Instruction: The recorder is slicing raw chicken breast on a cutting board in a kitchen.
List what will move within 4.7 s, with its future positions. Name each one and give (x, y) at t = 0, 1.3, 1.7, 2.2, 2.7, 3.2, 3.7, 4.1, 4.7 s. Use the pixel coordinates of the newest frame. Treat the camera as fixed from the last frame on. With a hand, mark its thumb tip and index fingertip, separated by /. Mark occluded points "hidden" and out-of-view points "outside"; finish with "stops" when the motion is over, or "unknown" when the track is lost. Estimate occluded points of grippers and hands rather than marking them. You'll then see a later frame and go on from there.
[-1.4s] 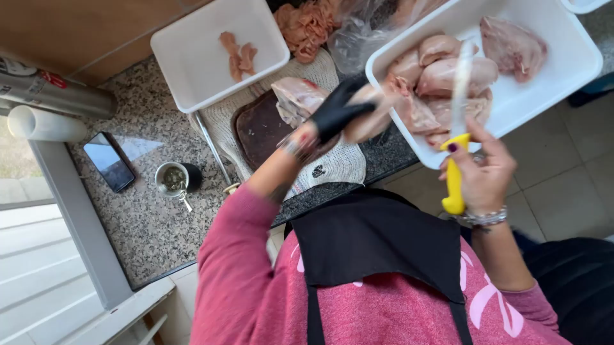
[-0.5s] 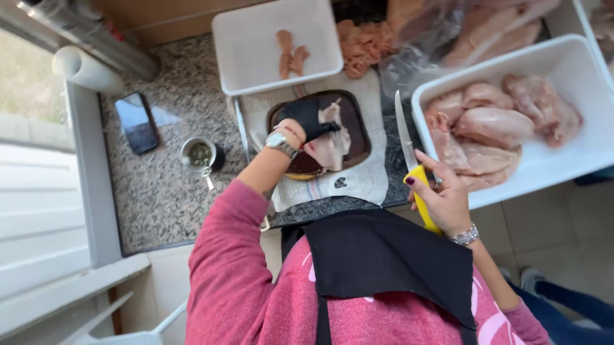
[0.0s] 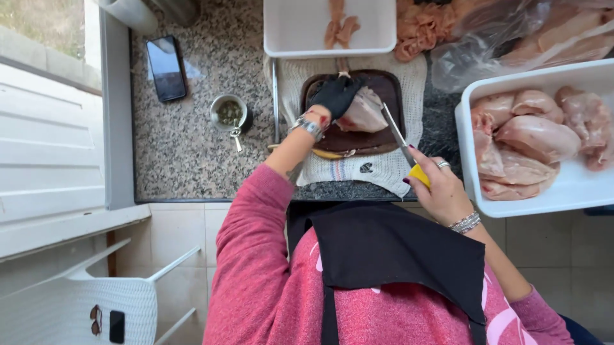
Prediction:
yellow-handled knife: (408, 155) (388, 138) (390, 141) (411, 152) (398, 153) (377, 140) (374, 136) (369, 140) (374, 151)
bone-in chicken breast: (363, 110) (362, 114) (361, 113) (351, 104) (353, 105) (348, 105) (344, 109) (344, 109) (355, 107)
left hand: (364, 80)/(353, 89) (365, 119)/(366, 102) (360, 121)/(361, 106) (352, 109)/(352, 91) (363, 136)/(343, 100) (364, 131)/(344, 93) (361, 133)/(339, 97) (360, 129)/(338, 93) (353, 130)/(349, 91)
right hand: (409, 180)/(410, 150) (397, 161)/(390, 141) (400, 160)/(393, 141) (427, 171)/(415, 152) (397, 154)/(390, 131) (375, 142)/(372, 126) (368, 136)/(366, 128) (367, 140)/(364, 133) (375, 164)/(372, 145)

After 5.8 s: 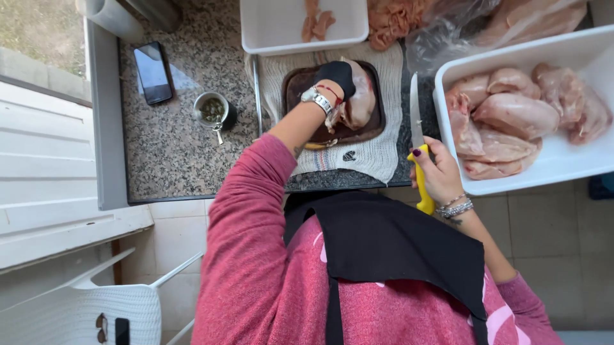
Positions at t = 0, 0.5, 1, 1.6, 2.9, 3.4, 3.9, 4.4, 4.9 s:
yellow-handled knife: (418, 148) (407, 137) (375, 110) (360, 112) (396, 103) (366, 112) (384, 111) (413, 122) (388, 116)
bone-in chicken breast: (355, 98) (339, 102) (342, 98) (337, 95) (355, 98) (346, 102) (346, 104) (344, 100) (342, 101)
left hand: (347, 83)/(341, 79) (340, 91)/(340, 95) (341, 119)/(338, 105) (343, 119)/(342, 106) (350, 111)/(354, 100) (348, 137)/(350, 124) (349, 133)/(345, 129) (343, 113)/(344, 116) (346, 125)/(341, 119)
right hand: (419, 148)/(417, 138) (403, 151)/(409, 125) (383, 129)/(373, 110) (371, 125)/(361, 113) (405, 119)/(404, 102) (377, 120)/(369, 106) (392, 121)/(382, 113) (425, 126)/(415, 126) (396, 128)/(388, 116)

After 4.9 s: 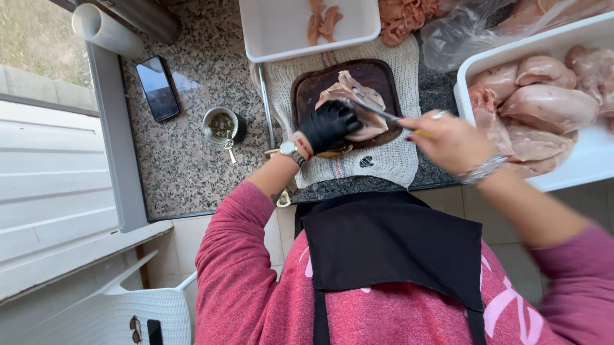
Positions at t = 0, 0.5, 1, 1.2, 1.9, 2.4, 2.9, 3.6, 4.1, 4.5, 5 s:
yellow-handled knife: (403, 124) (396, 124) (428, 136) (429, 135) (381, 125) (395, 123) (392, 124) (423, 129) (426, 137) (423, 141) (419, 138)
bone-in chicken breast: (355, 103) (353, 103) (351, 97) (350, 100) (354, 107) (357, 105) (369, 103) (375, 104) (381, 102) stops
left hand: (359, 128)/(354, 123) (371, 123)/(378, 107) (355, 116)/(347, 113) (347, 126)/(351, 124) (335, 118)/(340, 97) (337, 119)/(343, 99) (366, 124)/(368, 115) (361, 129)/(368, 107) (370, 98)/(374, 104) (364, 131)/(373, 103) (365, 130)/(374, 99)
right hand: (412, 136)/(403, 123) (398, 132)/(389, 124) (444, 144)/(430, 136) (444, 143)/(430, 133) (381, 126)/(377, 122) (399, 130)/(393, 125) (399, 132)/(393, 125) (430, 140)/(421, 132) (440, 146)/(433, 132) (428, 151)/(422, 140) (422, 148)/(415, 138)

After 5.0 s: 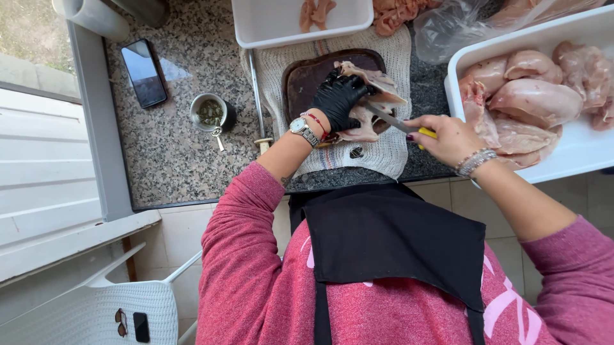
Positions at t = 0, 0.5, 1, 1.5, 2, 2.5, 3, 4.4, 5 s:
yellow-handled knife: (413, 129) (405, 129) (408, 129) (420, 138) (394, 118) (377, 118) (379, 116) (398, 120) (350, 140)
bone-in chicken breast: (377, 94) (377, 92) (373, 93) (369, 89) (369, 89) (369, 89) (369, 84) (352, 91) (352, 91)
chicken fillet with red spot: hidden hidden hidden hidden (342, 128) (342, 129) (342, 126) (315, 119) (315, 119)
left hand: (357, 122)/(367, 91) (359, 122)/(364, 88) (357, 122)/(367, 86) (354, 118)/(366, 75) (344, 102)/(353, 83) (344, 110)/(353, 81) (346, 112)/(356, 72) (324, 120)/(326, 106) (318, 151)/(313, 126)
right hand: (415, 139)/(408, 129) (406, 137)/(401, 126) (411, 138)/(404, 127) (425, 146)/(418, 134) (402, 131)/(397, 119) (386, 130)/(380, 120) (384, 129)/(377, 118) (402, 133)/(399, 121) (358, 154)/(349, 139)

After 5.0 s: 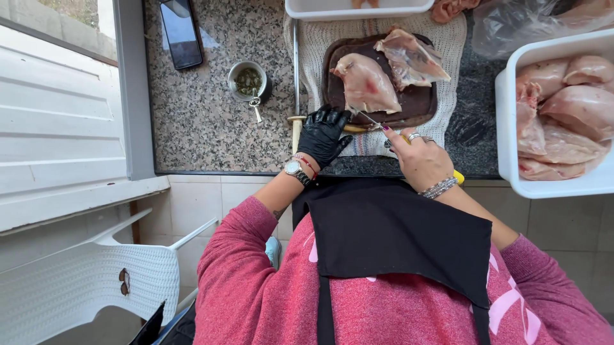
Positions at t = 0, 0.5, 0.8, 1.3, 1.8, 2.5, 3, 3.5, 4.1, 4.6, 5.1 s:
yellow-handled knife: (389, 130) (416, 148) (450, 156) (453, 144) (435, 136) (437, 129) (432, 137) (410, 135) (476, 151) (547, 139) (540, 139)
left hand: (348, 138)/(348, 111) (345, 131)/(343, 117) (366, 122)/(366, 116) (375, 122)/(381, 123) (385, 123)/(376, 114) (391, 122)/(377, 114) (380, 135)/(375, 137) (382, 136)/(378, 138) (438, 69)/(429, 66) outside outside
right hand: (394, 146)/(388, 129) (426, 162)/(418, 149) (452, 170)/(447, 151) (455, 159)/(448, 139) (441, 151)/(432, 135) (446, 146)/(437, 129) (447, 150)/(434, 139) (424, 144)/(410, 135) (496, 172)/(481, 152) (542, 160)/(549, 134) (532, 157)/(541, 129)

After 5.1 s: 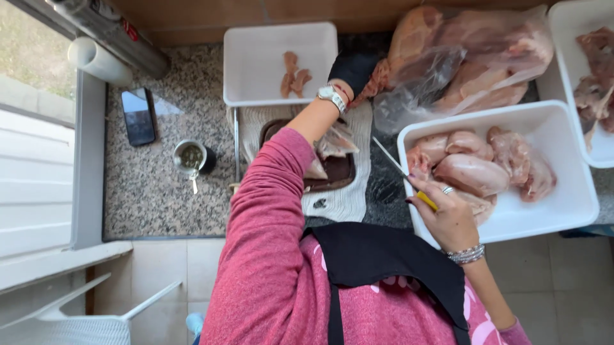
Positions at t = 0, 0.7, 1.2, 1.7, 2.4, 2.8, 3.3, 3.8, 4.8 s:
yellow-handled knife: (413, 186) (387, 189) (376, 188) (483, 217) (376, 185) (351, 161) (351, 172) (374, 199) (375, 188)
bone-in chicken breast: (338, 143) (338, 143) (338, 143) (338, 143) (338, 136) (335, 132) (329, 135) (330, 147) (330, 160)
chicken fillet with red spot: (316, 169) (303, 152) (314, 159) (409, 146) (473, 147) stops
left hand: (373, 60)/(371, 62) (290, 137)/(274, 127) (315, 165)/(310, 141) (404, 146)/(403, 111) (321, 138)/(318, 125) (324, 157)/(317, 146) (321, 153)/(315, 146) (319, 150)/(315, 144) (334, 135)/(327, 130)
right hand: (411, 200)/(411, 178) (388, 204)/(385, 182) (377, 201)/(374, 180) (468, 220)/(490, 206) (376, 199)/(376, 177) (358, 172)/(352, 163) (355, 176)/(349, 166) (382, 203)/(375, 195) (381, 206)/(378, 183)

